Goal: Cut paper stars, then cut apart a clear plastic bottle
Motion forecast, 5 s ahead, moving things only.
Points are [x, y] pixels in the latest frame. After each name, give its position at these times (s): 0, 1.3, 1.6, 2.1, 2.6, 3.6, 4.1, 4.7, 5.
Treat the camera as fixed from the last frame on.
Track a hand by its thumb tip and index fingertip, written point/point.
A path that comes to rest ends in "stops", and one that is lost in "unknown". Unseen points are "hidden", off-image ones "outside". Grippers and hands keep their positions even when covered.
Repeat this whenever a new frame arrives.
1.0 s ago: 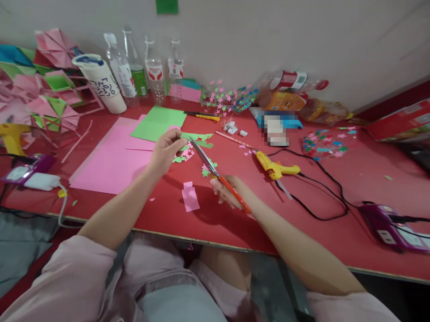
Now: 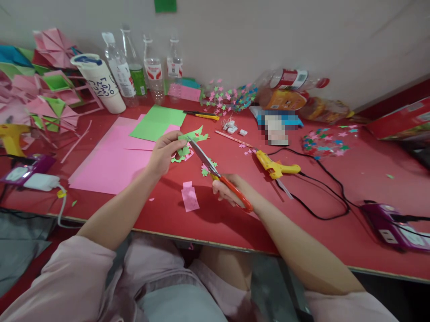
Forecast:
green paper strip: [191, 137] [196, 133] [196, 133] [196, 135] [196, 135] [190, 135] [179, 133] stops
right hand: [208, 185]/[216, 192] [205, 179]/[212, 194] [204, 178]/[214, 196] [204, 177]/[212, 193] [204, 177]/[215, 193] [205, 174]/[217, 189] [201, 179]/[213, 190] stops

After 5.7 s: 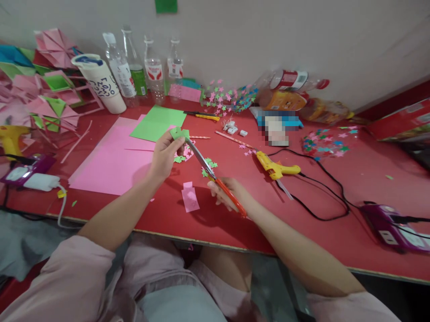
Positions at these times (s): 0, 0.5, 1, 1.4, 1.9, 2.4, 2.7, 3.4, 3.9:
green paper strip: [179, 133] [181, 135] [181, 135] [180, 136] [183, 138] stops
left hand: [184, 136]/[181, 143] [186, 139]/[184, 145] [186, 139]/[184, 145] [183, 141]/[182, 145] [187, 142]/[183, 148] stops

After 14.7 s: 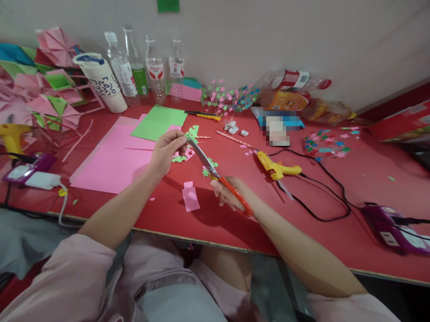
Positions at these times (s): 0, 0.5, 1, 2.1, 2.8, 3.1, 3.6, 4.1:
red-handled scissors: [218, 177] [219, 177] [219, 177] [216, 177] [222, 171] [228, 165] [230, 164] [232, 164]
green paper strip: [192, 133] [192, 134] [192, 135] [194, 139] [192, 141] [189, 144] hidden hidden
left hand: [186, 138]/[185, 143] [185, 139]/[185, 144] [185, 139]/[184, 145] [191, 143]/[189, 148] [189, 143]/[186, 149] [188, 146]/[184, 152] [198, 158]/[195, 163] [195, 154]/[198, 155]
right hand: [204, 179]/[217, 194] [204, 180]/[218, 194] [204, 181]/[216, 193] [204, 178]/[214, 195] [211, 171]/[216, 189] [218, 164]/[222, 181] [217, 163]/[222, 178] [217, 162]/[224, 177]

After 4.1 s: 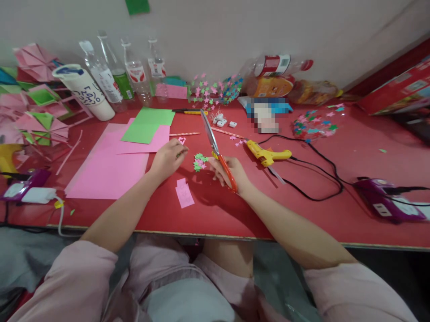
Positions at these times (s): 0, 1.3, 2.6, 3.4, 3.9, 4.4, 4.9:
red-handled scissors: [219, 156] [221, 152] [218, 160] [208, 166] stops
pink paper strip: [181, 184] [181, 183] [200, 165] [167, 134] stops
left hand: [184, 151]/[188, 151] [180, 187]/[181, 183] [203, 169]/[201, 168] [173, 137]/[170, 139] [175, 137]/[175, 140] stops
right hand: [204, 156]/[214, 169] [207, 152]/[215, 166] [205, 168]/[213, 174] [195, 176]/[216, 180] [196, 176]/[215, 181] [195, 176]/[209, 183] [195, 176]/[209, 183]

